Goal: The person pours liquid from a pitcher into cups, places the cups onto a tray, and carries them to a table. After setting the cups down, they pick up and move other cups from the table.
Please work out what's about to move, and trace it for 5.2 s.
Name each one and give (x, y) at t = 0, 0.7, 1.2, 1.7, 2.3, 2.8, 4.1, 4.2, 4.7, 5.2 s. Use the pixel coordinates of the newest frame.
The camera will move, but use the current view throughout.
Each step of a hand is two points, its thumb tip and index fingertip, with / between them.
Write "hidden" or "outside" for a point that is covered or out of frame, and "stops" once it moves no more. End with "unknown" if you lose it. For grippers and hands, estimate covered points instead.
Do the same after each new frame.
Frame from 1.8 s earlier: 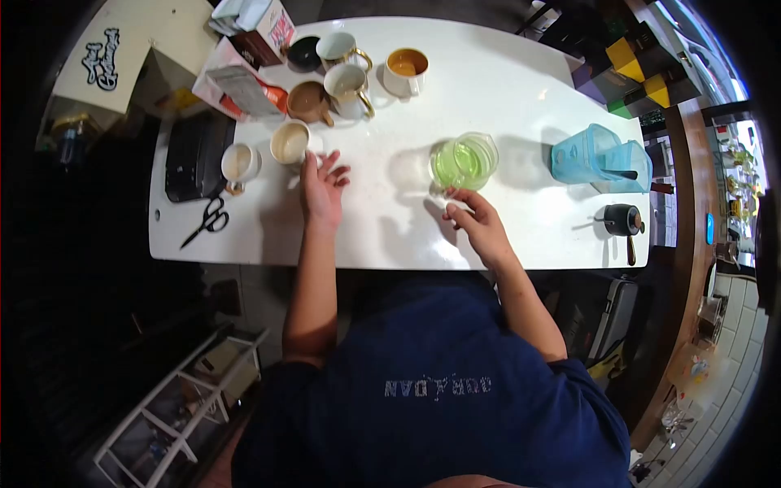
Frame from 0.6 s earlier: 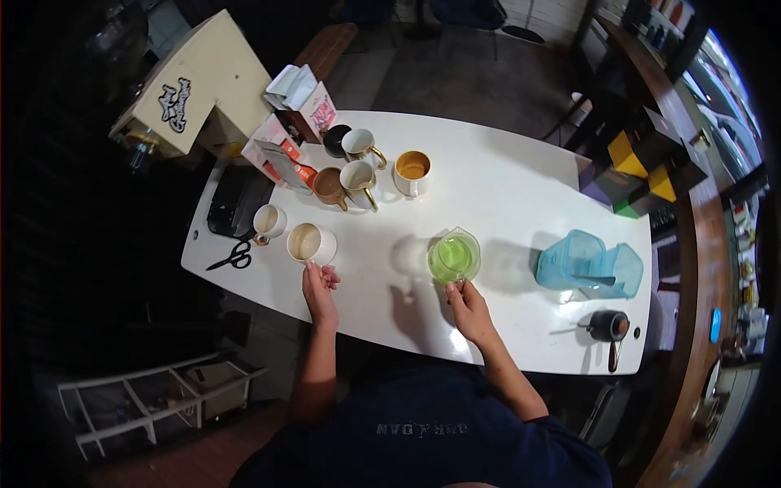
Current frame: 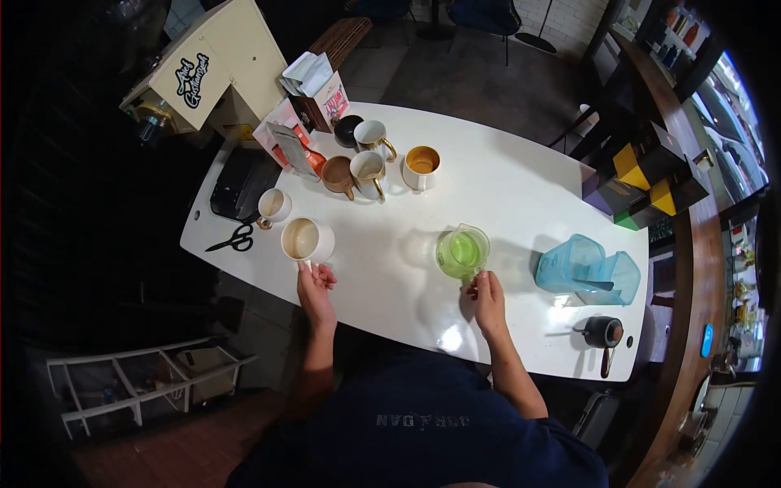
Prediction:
clear glass pitcher: (463, 251) (452, 242) (380, 223) (358, 238) (347, 245) (346, 246) (348, 256) (347, 257) (350, 259) (354, 258)
white mug with cream interior: (306, 240) (302, 230) (305, 240) (311, 251) (321, 253) (332, 257) (339, 261) (337, 262) (335, 270) (341, 270)
left hand: (300, 261)/(317, 274) (288, 244)/(296, 258) (289, 250)/(301, 264) (296, 258)/(303, 273) (309, 258)/(315, 273) (320, 261)/(331, 271) (326, 265)/(336, 273) (326, 266)/(336, 274) (327, 271)/(335, 281) (332, 269)/(338, 283)
right hand: (483, 269)/(471, 280) (488, 243)/(483, 271) (391, 189)/(426, 221) (344, 208)/(390, 204) (333, 220)/(378, 218) (333, 221)/(377, 221) (339, 229)/(381, 234) (337, 229)/(379, 236) (337, 230)/(380, 235) (342, 233)/(382, 235)

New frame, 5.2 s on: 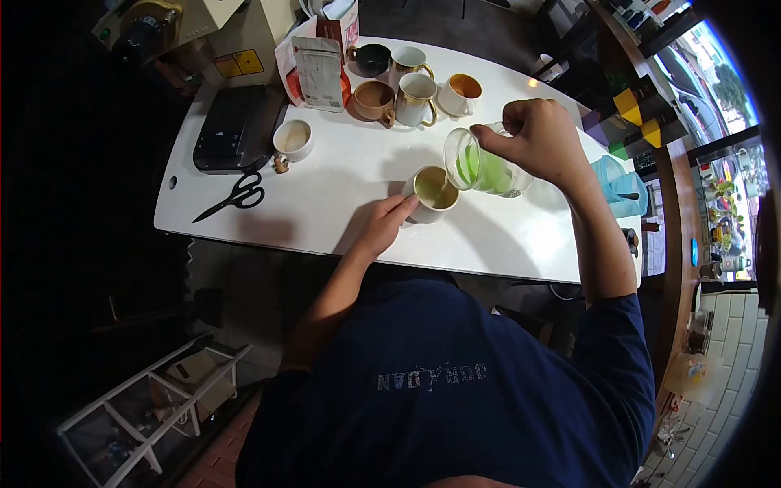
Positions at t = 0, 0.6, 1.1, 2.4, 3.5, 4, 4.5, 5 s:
clear glass pitcher: (486, 163) (487, 164) (490, 164) (484, 172) (500, 150) (509, 151) (481, 140) (455, 144)
white mug with cream interior: (433, 192) (434, 189) (438, 191) (432, 188) (421, 192) (396, 175) (409, 170) (411, 170)
left hand: (415, 194)/(420, 211) (417, 195)/(424, 203) (419, 193)/(425, 208) (414, 195)/(416, 218) (396, 196)/(400, 216) (373, 184)/(380, 201) (386, 179)/(391, 198) (390, 178)/(395, 195)
right hand: (482, 133)/(520, 137) (484, 129)/(533, 139) (483, 130)/(532, 139) (475, 139)/(525, 146) (519, 110)/(538, 132) (523, 114)/(552, 142) (489, 99)/(512, 104) (443, 111)/(482, 104)

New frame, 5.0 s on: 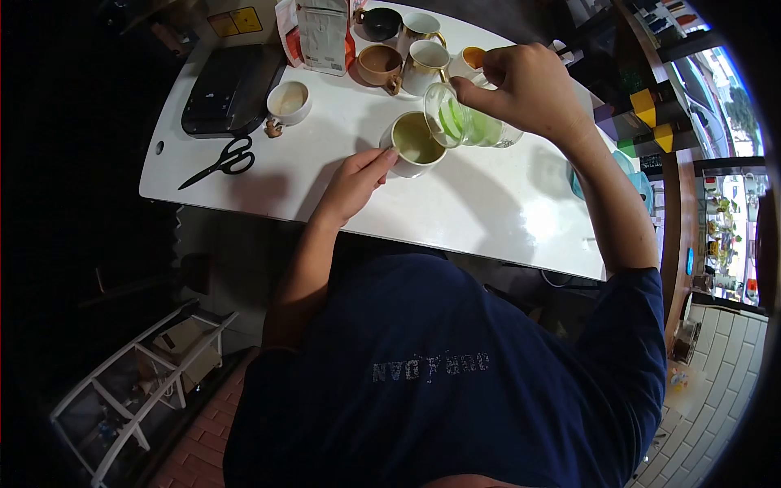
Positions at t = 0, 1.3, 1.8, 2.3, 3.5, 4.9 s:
clear glass pitcher: (470, 120) (472, 128) (476, 127) (534, 123) (543, 149) (557, 215)
white mug with cream interior: (416, 143) (426, 150) (427, 153) (396, 131) (374, 112) (380, 111)
white mug with orange interior: (469, 61) (469, 61) (469, 61) (469, 61) (469, 61) (490, 72)
left hand: (392, 149)/(396, 168) (402, 159)/(409, 172) (404, 160)/(409, 178) (374, 137)/(378, 162) (360, 120)/(366, 139) (485, 81)/(487, 93)
right hand: (461, 81)/(504, 80) (461, 94)/(503, 91) (477, 97)/(512, 100) (565, 91)/(582, 131) (578, 125)/(586, 159) (580, 212)/(580, 236)

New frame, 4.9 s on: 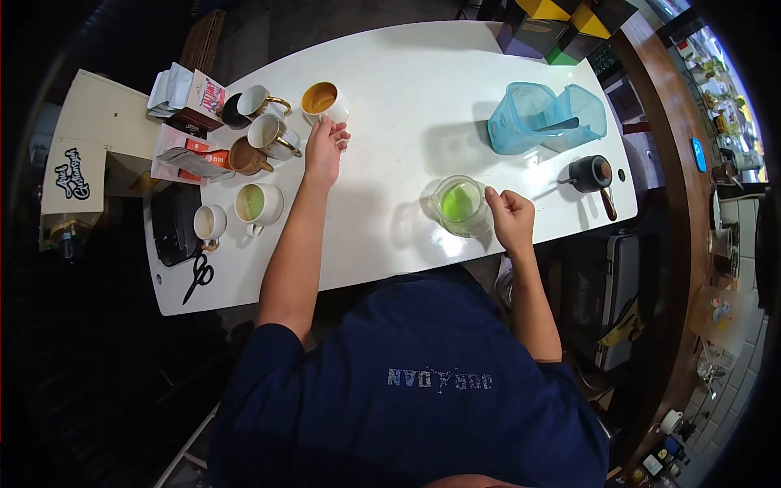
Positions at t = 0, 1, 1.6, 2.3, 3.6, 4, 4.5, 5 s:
clear glass pitcher: (461, 205) (457, 187) (401, 133) (352, 148) (346, 137) (351, 133) stops
white mug with orange interior: (323, 102) (310, 166) (326, 193) (335, 181) (338, 172) (343, 168) (352, 167) (357, 165)
left hand: (325, 114)/(334, 123) (304, 197)/(323, 203) (309, 221)/(319, 242) (324, 204)/(333, 224) (328, 191)/(341, 209) (334, 187)/(345, 205) (343, 183)/(351, 204) (346, 181)/(354, 200)
right hand: (488, 188)/(504, 213) (482, 167)/(500, 191) (410, 85)/(465, 99) (332, 120)/(380, 98) (324, 122)/(356, 91) (327, 120)/(357, 85) stops

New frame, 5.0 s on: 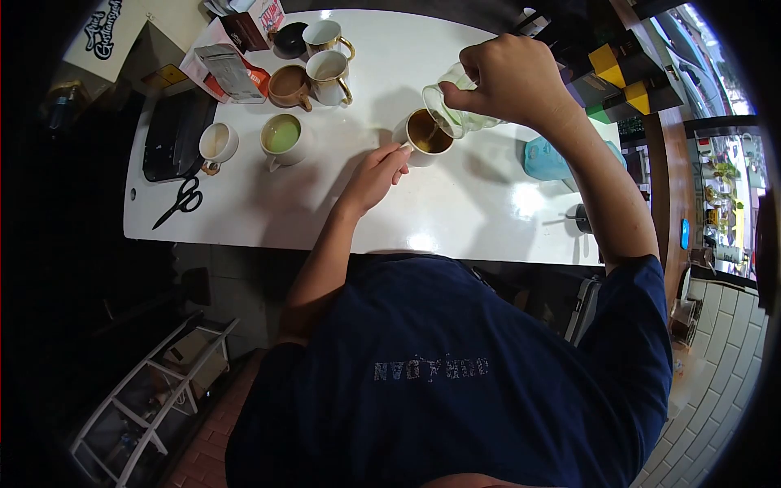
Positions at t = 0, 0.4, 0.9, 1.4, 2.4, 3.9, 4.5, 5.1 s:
clear glass pitcher: (461, 106) (461, 107) (466, 109) (470, 109) (467, 104) (307, 85) (271, 121) (267, 127)
white mug with orange interior: (427, 135) (428, 135) (433, 136) (433, 137) (431, 134) (244, 223) (230, 230) (234, 239)
left hand: (406, 146)/(405, 168) (407, 145)/(406, 164) (412, 143)/(409, 162) (414, 143)/(412, 162) (413, 143)/(413, 162) (232, 252)/(252, 264) (222, 257)/(238, 265) (226, 266)/(244, 269)
right hand: (448, 85)/(483, 72) (451, 88)/(484, 75) (457, 87)/(493, 79) (462, 88)/(495, 81) (459, 82)/(494, 74) (276, 60)/(323, 29) (243, 117)/(258, 90) (236, 122)/(253, 97)

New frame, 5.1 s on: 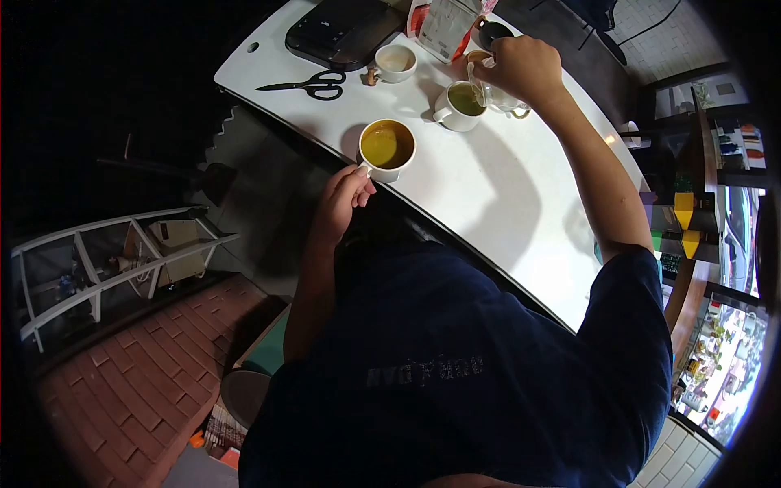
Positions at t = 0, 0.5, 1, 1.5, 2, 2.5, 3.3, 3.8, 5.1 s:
clear glass pitcher: (498, 90) (501, 92) (515, 85) (556, 105) (564, 125) (568, 130) (606, 142) (604, 154) (597, 264)
white mug with orange interior: (386, 149) (398, 157) (401, 157) (478, 152) (509, 161) (518, 162) (536, 160) (541, 165) (574, 192)
left hand: (359, 167)/(371, 183) (372, 174)/(380, 192) (375, 174)/(381, 193) (448, 155)/(447, 174) (480, 155)/(475, 175) (490, 149)/(482, 171) (511, 149)/(502, 162) (520, 153)/(509, 166) (560, 190)/(552, 199)
right hand: (480, 65)/(502, 61) (482, 68)/(505, 64) (507, 56)/(535, 58) (566, 110)/(598, 109) (568, 154)/(595, 152) (581, 174)/(600, 168) (609, 178)/(634, 186) (600, 190)/(624, 200) (608, 286)/(592, 290)

